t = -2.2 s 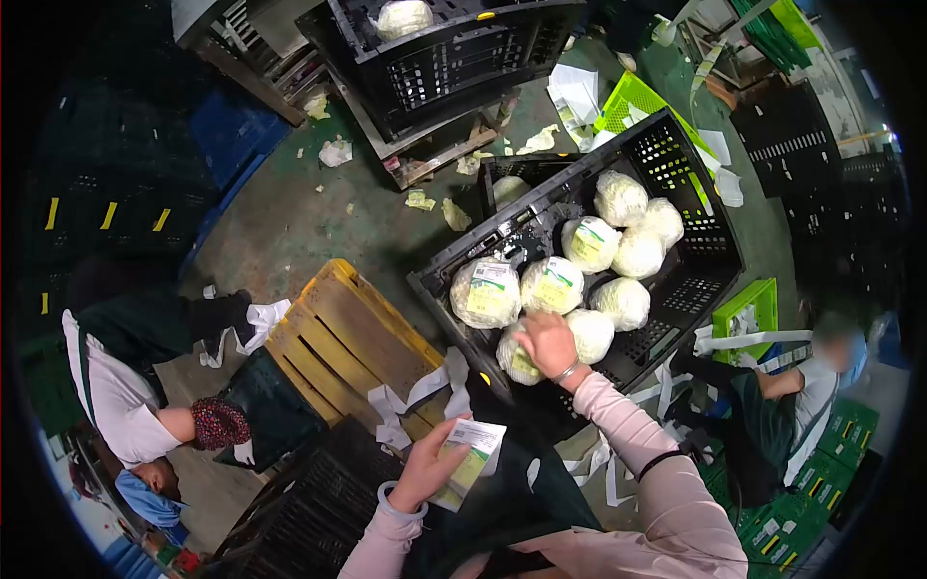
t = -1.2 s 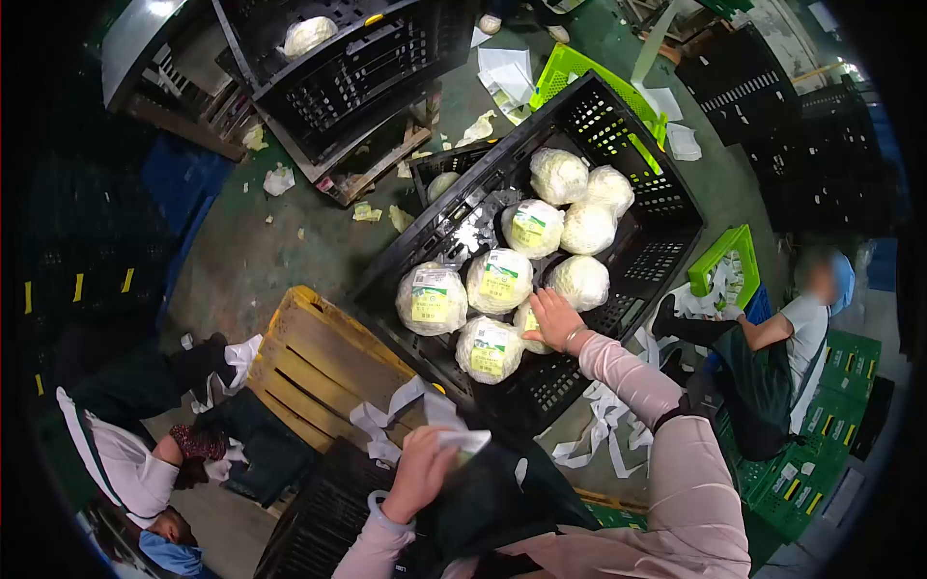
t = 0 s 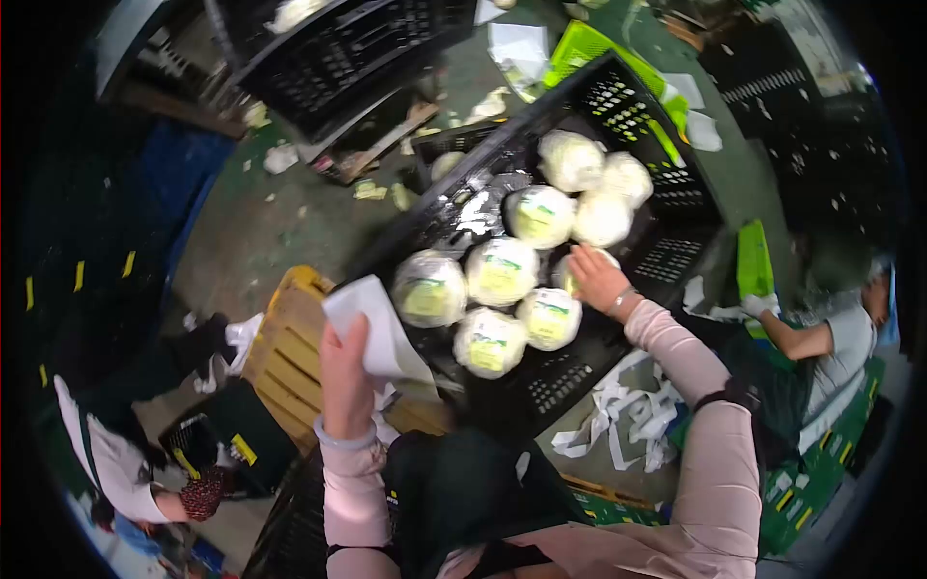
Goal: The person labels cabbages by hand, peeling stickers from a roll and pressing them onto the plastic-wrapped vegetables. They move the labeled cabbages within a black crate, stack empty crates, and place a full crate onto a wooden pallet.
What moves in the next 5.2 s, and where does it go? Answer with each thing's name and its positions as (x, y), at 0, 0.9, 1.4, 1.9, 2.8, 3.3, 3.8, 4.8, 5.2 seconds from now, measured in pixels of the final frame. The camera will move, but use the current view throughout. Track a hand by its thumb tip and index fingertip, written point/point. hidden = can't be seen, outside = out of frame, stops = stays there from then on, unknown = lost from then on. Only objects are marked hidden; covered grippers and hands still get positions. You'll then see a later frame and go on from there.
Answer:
black plastic crate of cabbages: (533, 249) (533, 249) (533, 249) (525, 255) (533, 463) (481, 519) (433, 438) stops
short strip of sticker labels: (377, 336) (474, 442) hidden hidden hidden hidden hidden hidden hidden
green and white sticker: hidden (508, 304) (596, 222) (600, 227) hidden hidden hidden hidden hidden
left hand: (363, 317)/(369, 302) (443, 467)/(431, 477) (511, 514)/(511, 515) (493, 487)/(477, 485) (509, 554)/(501, 551) (559, 574)/(560, 572) (495, 499)/(493, 499) (533, 448)/(530, 443) (578, 346)/(571, 340)
right hand: (577, 297)/(571, 263) (533, 288)/(537, 281) (600, 230)/(612, 197) (655, 179)/(655, 151) (663, 269)/(661, 260) (414, 503)/(411, 492) (360, 414)/(358, 402) (706, 338)/(709, 331) (723, 244)/(724, 241)

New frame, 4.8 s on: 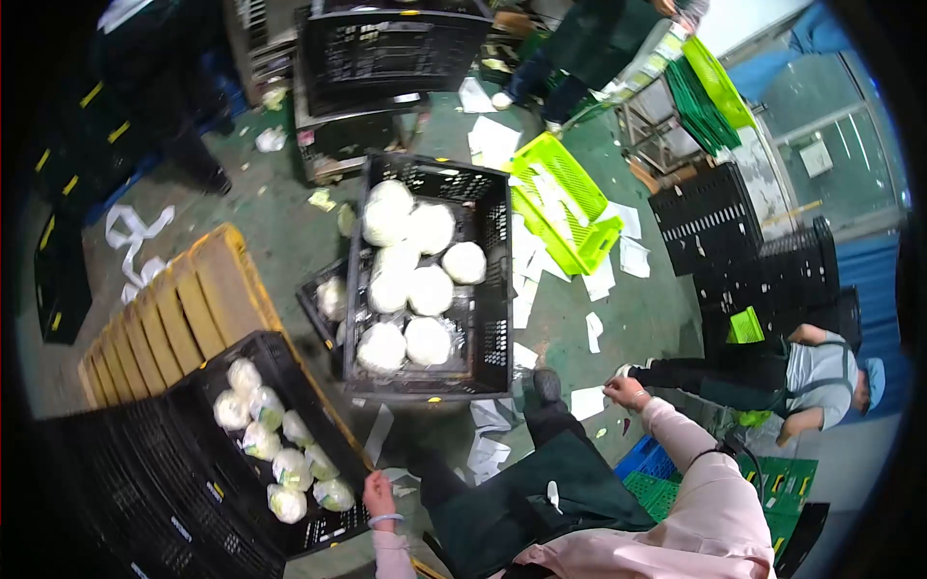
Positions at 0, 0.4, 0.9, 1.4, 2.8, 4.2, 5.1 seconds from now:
lime green plastic basket: (562, 203) (562, 203) (574, 192) (585, 185) (544, 212) (564, 220) (564, 220)
long strip of sticker labels: (558, 203) (558, 203) (558, 203) (558, 203) (557, 206) (550, 409) outside
left hand: (382, 478)/(379, 471) (454, 337)/(449, 333) (625, 289)/(620, 291) (585, 270)/(579, 274) (594, 305)/(589, 308) (572, 423)/(560, 417) outside
right hand: (600, 393)/(604, 391) (629, 329)/(631, 329) (615, 218)/(618, 215) (614, 194)/(608, 193) (571, 243)/(576, 238) (594, 382)/(583, 389) outside

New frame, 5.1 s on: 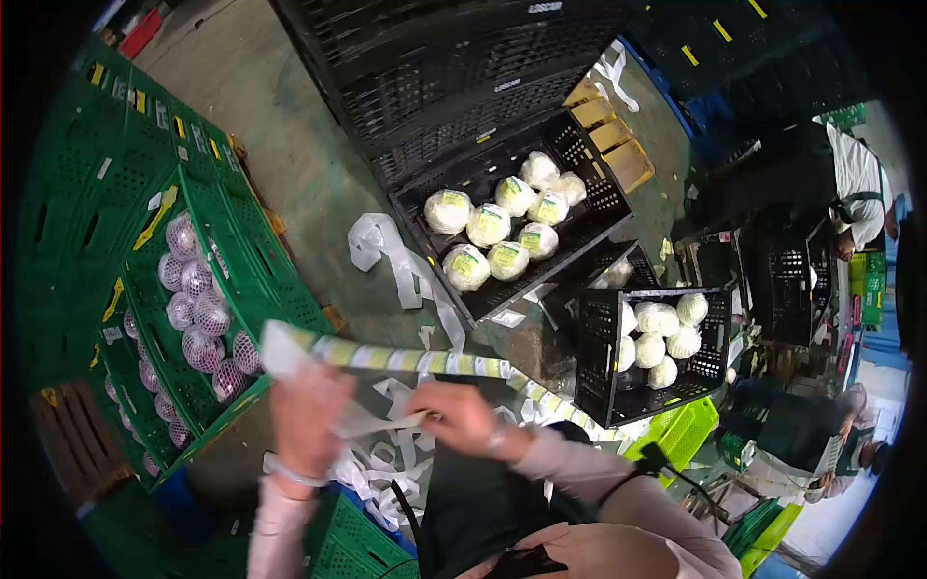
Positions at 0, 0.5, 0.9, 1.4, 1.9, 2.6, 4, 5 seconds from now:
long strip of sticker labels: (340, 379) (493, 303) (569, 196) (605, 163) (592, 181) (558, 216) (539, 286) (628, 367)
green and white sticker: hidden hidden hidden (651, 127) (574, 164) (533, 163) hidden hidden
left hand: (345, 420)/(339, 388) (494, 333)/(500, 324) (583, 216)/(578, 212) (593, 178)/(582, 164) (583, 197)/(589, 187) (540, 228)/(538, 226) (528, 309)/(530, 312) (618, 363)/(617, 365)
right hand: (413, 424)/(412, 416) (524, 309)/(523, 278) (589, 218)/(586, 197) (670, 127)/(667, 134) (588, 159)/(585, 159) (524, 170)/(529, 149) (528, 248)/(533, 236) (712, 353)/(720, 350)

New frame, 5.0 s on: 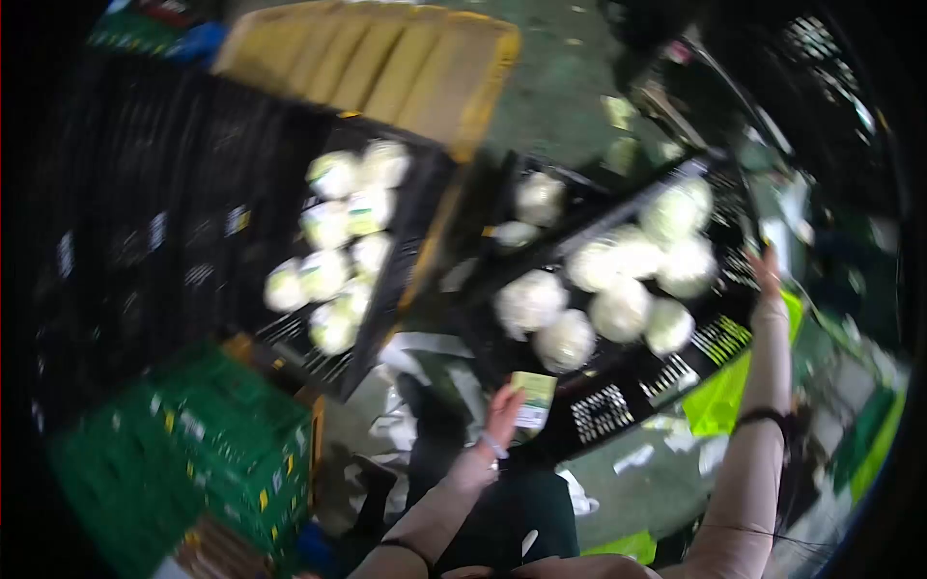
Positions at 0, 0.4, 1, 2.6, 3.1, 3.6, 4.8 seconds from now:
black plastic crate of cabbages: (616, 297) (570, 344) (283, 345) (277, 275) stops
long strip of sticker labels: (530, 401) (430, 464) (247, 472) (214, 442) (238, 436) (176, 350) (237, 429)
green and white sticker: hidden hidden hidden (193, 283) (220, 192) (226, 183) (226, 183)
left hand: (520, 394)/(525, 391) (421, 451)/(425, 455) (231, 457)/(241, 459) (211, 451)/(221, 431) (236, 443)/(238, 429) (193, 362)/(200, 358) (233, 434)/(241, 414)
right hand: (747, 254)/(762, 240) (709, 305)/(712, 297) (418, 122)/(426, 123) (173, 265)/(177, 261) (216, 204)/(206, 168) (155, 319)/(158, 303) (249, 199)/(240, 180)

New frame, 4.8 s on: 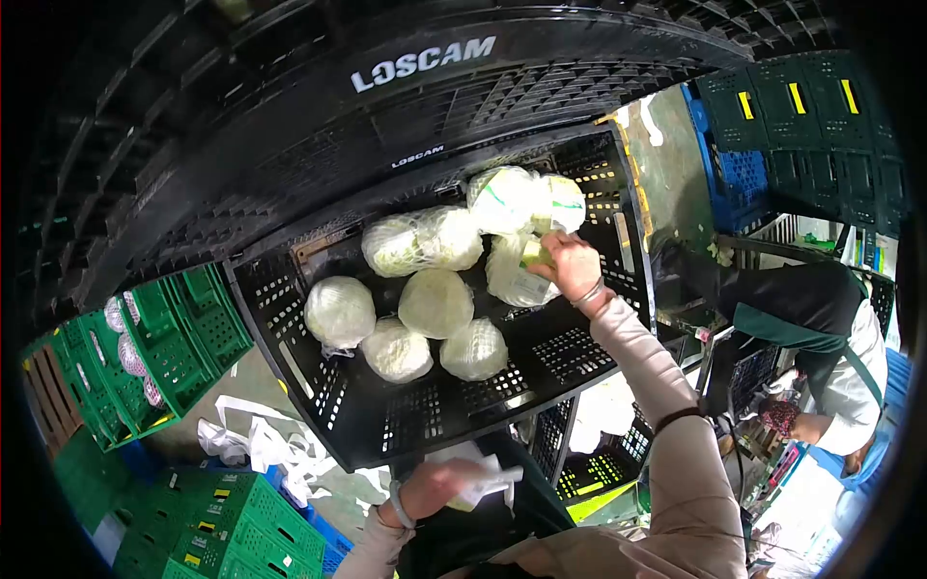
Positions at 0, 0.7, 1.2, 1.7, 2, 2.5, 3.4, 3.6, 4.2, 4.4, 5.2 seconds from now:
long strip of sticker labels: (471, 478) (391, 462) (399, 478) (388, 480) (405, 500) (361, 501) (358, 517) (390, 529) (401, 516) (452, 506) (403, 504)
green and white sticker: hidden hidden hidden hidden hidden hidden (355, 490) (380, 367) (399, 378) (399, 378) hidden
green and white sticker: hidden hidden hidden hidden hidden hidden hidden hidden hidden (473, 396) (521, 413)
left hand: (469, 482)/(481, 467) (395, 472)/(390, 451) (380, 484)/(384, 477) (383, 474)/(386, 466) (398, 510)/(403, 499) (357, 491)/(358, 477) (364, 525)/(367, 512) (380, 533)/(385, 518) (399, 510)/(403, 501) (443, 518)/(445, 503) (408, 512)/(411, 499)
right hand: (533, 270)/(540, 246) (382, 448)/(387, 438) (377, 253)/(382, 217) (383, 468)/(374, 446) (411, 322)/(413, 294) (350, 495)/(349, 477) (350, 485)/(352, 472) (380, 370)/(390, 345) (393, 510)/(391, 485) (462, 389)/(470, 377) (544, 480)/(562, 459)

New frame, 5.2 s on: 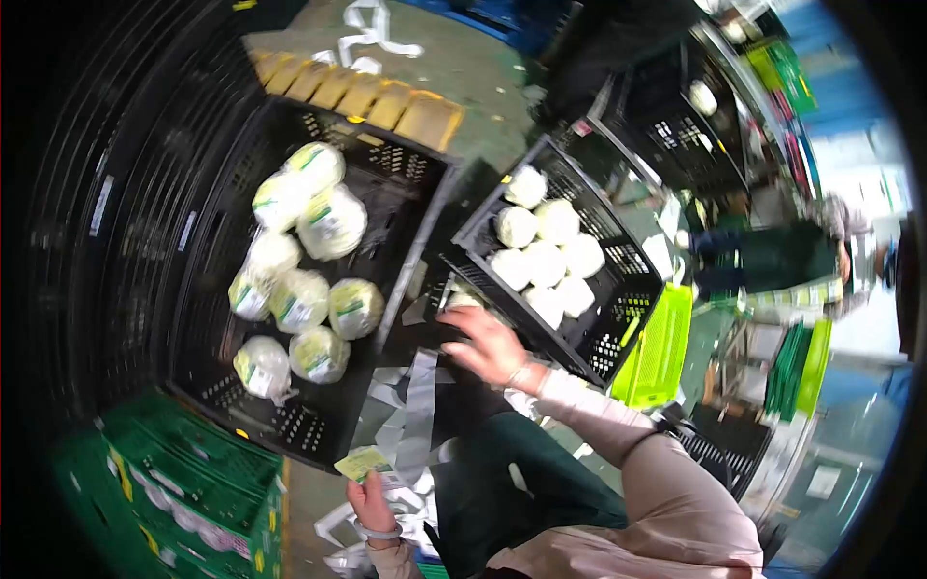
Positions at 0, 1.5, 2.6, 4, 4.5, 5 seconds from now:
black plastic crate of cabbages: (562, 261) (564, 380) (273, 231) (247, 273) stops
long strip of sticker labels: (365, 465) outside (248, 513) (460, 558) outside (285, 497)
left hand: (375, 470)/(371, 456) (413, 561)/(416, 548) (229, 510)/(221, 494) (456, 572)/(403, 560) outside (273, 496)/(262, 477)
right hand: (453, 350)/(454, 317) (706, 291)/(708, 306) (333, 51)/(337, 16) outside outside (227, 130)/(221, 74)

